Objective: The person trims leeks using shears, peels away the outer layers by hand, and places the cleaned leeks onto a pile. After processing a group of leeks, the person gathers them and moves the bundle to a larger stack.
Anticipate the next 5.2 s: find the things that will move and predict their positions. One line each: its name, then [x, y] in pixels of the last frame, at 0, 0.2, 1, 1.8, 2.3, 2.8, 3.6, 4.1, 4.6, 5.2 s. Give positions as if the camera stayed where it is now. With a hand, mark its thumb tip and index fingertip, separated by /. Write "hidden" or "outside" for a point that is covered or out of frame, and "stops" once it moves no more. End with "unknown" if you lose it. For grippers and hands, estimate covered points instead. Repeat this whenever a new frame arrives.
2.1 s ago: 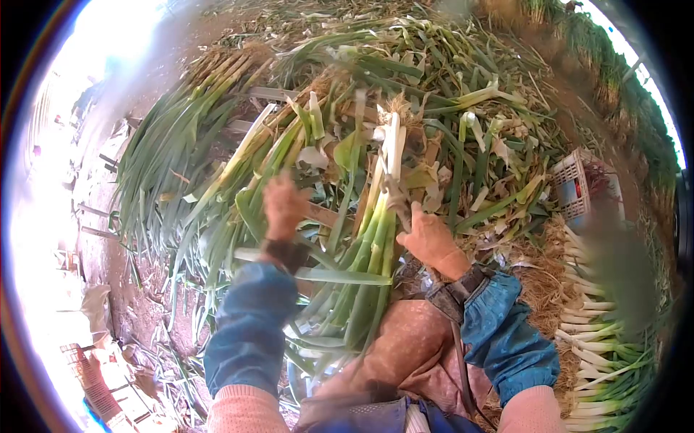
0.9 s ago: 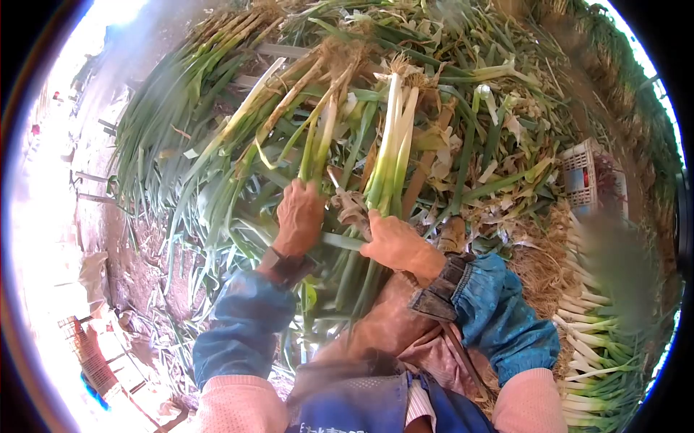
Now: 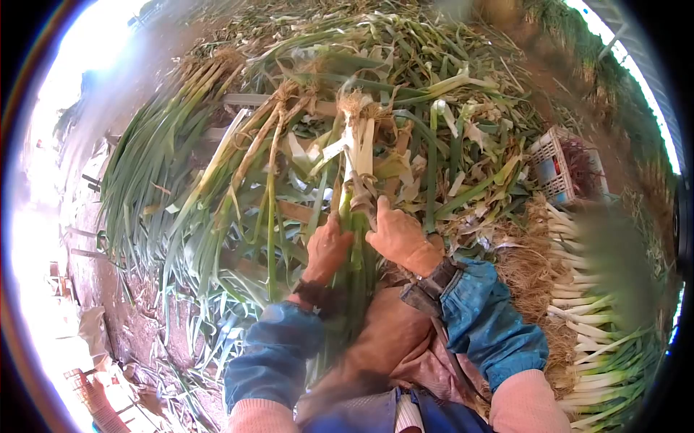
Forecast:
metal trimming tool with hose: [361, 197] [365, 194] [355, 186] [308, 245] [316, 237] [361, 198] [352, 187] [303, 207] [302, 216] [310, 221]
leek with brown outer skin: [232, 191] [232, 191] [231, 187] [279, 222] [280, 197] [342, 202] [314, 239] [314, 239] [314, 239] hidden
thick green leek: hidden hidden hidden hidden hidden hidden hidden hidden [263, 214] [269, 179]
thin brown-skinned leek: hidden hidden hidden hidden hidden hidden hidden hidden [239, 199] [229, 182]
thick yellow-green leek: hidden hidden hidden hidden hidden hidden hidden hidden [215, 180] [254, 148]
left hand: [351, 235]/[337, 216] [348, 237]/[334, 220] [236, 195]/[227, 188] [290, 232]/[274, 224] [289, 209]/[279, 207] [341, 216]/[331, 209] [308, 235]/[307, 218] [234, 227]/[220, 217] [296, 302]/[286, 287] [268, 193]/[266, 190]
right hand: [373, 230]/[386, 210] [376, 231]/[389, 210] [367, 222]/[379, 200] [333, 278]/[339, 252] [340, 273]/[347, 245] [375, 235]/[386, 213] [363, 222]/[376, 201] [320, 248]/[331, 222] [318, 250]/[328, 231] [323, 255]/[335, 235]

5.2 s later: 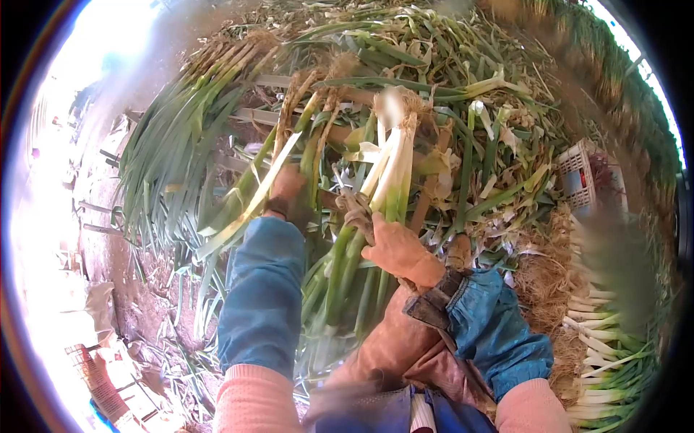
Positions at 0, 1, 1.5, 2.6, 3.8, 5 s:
metal trimming tool with hose: [356, 212] [390, 231] [393, 215] [318, 240] [360, 29] [328, 232]
thick green leek: [308, 165] [349, 181] [362, 227] [348, 229] stops
thin brown-skinned leek: [278, 152] [278, 152] [278, 152] [281, 215] hidden hidden
thick yellow-green leek: [298, 130] [298, 130] [298, 130] [298, 130] [298, 130] [312, 184]
left hand: [303, 179]/[301, 176] [352, 203]/[346, 196] [358, 261]/[352, 246] [300, 230]/[293, 228] [140, 103]/[141, 100] [310, 210]/[298, 209]
right hand: [368, 248]/[380, 228] [404, 274]/[420, 245] [410, 250]/[421, 231] [339, 273]/[345, 247] [350, 74]/[364, 81] [344, 268]/[358, 250]

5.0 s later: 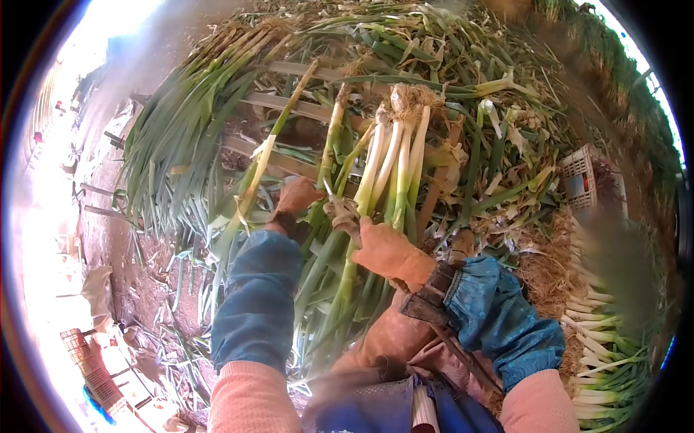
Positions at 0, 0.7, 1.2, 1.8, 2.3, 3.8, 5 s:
metal trimming tool with hose: [343, 214] [333, 220] [326, 225] [319, 255] [322, 236] [362, 229] [324, 225]
thick yellow-green leek: [326, 168] [305, 203] [298, 240] [299, 253] [299, 259] [344, 204] [343, 212]
long slender leek: [275, 132] [275, 132] [275, 132] [275, 132] [275, 132] [275, 132] [282, 168]
left hand: [322, 195]/[309, 194] [306, 245]/[294, 243] [310, 280]/[298, 279] [311, 279]/[305, 280] [313, 290]/[308, 293] [345, 245]/[335, 243] [271, 180]/[269, 182]
right hand: [358, 251]/[371, 234] [353, 256]/[362, 233] [343, 255]/[350, 239] [341, 285]/[348, 267] [340, 270]/[351, 252] [378, 270]/[392, 238] [333, 254]/[346, 239]

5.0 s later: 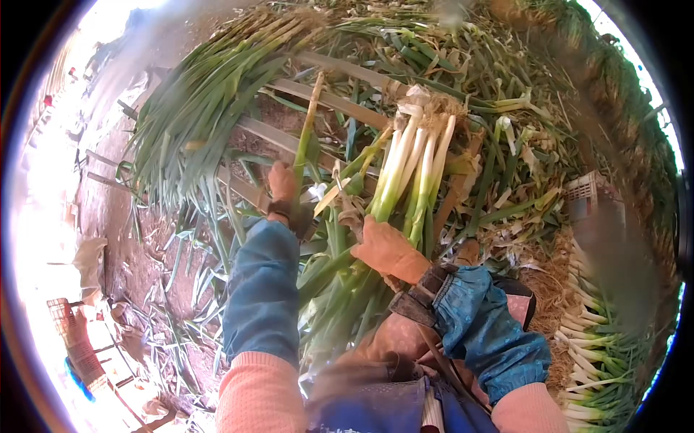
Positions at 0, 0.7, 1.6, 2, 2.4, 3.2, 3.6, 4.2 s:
metal trimming tool with hose: [351, 215] [315, 227] [305, 188] [443, 167] hidden hidden hidden hidden
long slender leek: [300, 157] [300, 189] [308, 239] [307, 221] [339, 205] [400, 307] [319, 171] [379, 148]
left hand: [293, 167]/[289, 168] [302, 208]/[296, 207] [315, 280]/[308, 276] [302, 259]/[304, 243] [321, 250]/[332, 224] [362, 334]/[369, 315] [313, 204]/[308, 198] [390, 154]/[400, 135]
right hand: [359, 245]/[371, 232] [332, 261]/[343, 241] [318, 209]/[332, 197] [450, 203]/[457, 200] [529, 333]/[533, 331] [554, 175]/[549, 167] [542, 165]/[563, 144] [355, 207]/[347, 202]

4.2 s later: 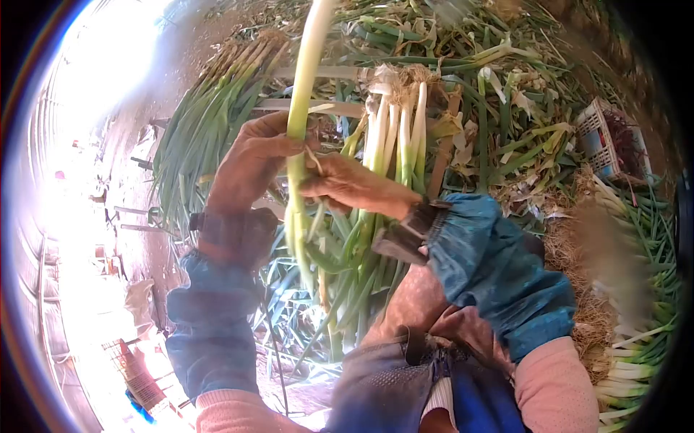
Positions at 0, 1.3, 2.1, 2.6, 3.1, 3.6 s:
bundle of peeled leeks: [390, 173] [390, 173] [390, 173] [380, 170] [394, 153] [391, 151]
long slender leek: [296, 141] [356, 155] [315, 143] hidden hidden hidden
left hand: [298, 143]/[314, 123] [362, 172]/[362, 171] [312, 153]/[310, 154] [364, 177]/[358, 173] [377, 145]/[387, 140] [379, 155]/[382, 156]
right hand: [300, 192]/[300, 190] [408, 154]/[422, 143] [409, 154]/[424, 144] [405, 152]/[422, 146] [402, 157]/[405, 153] [401, 147]/[397, 144]

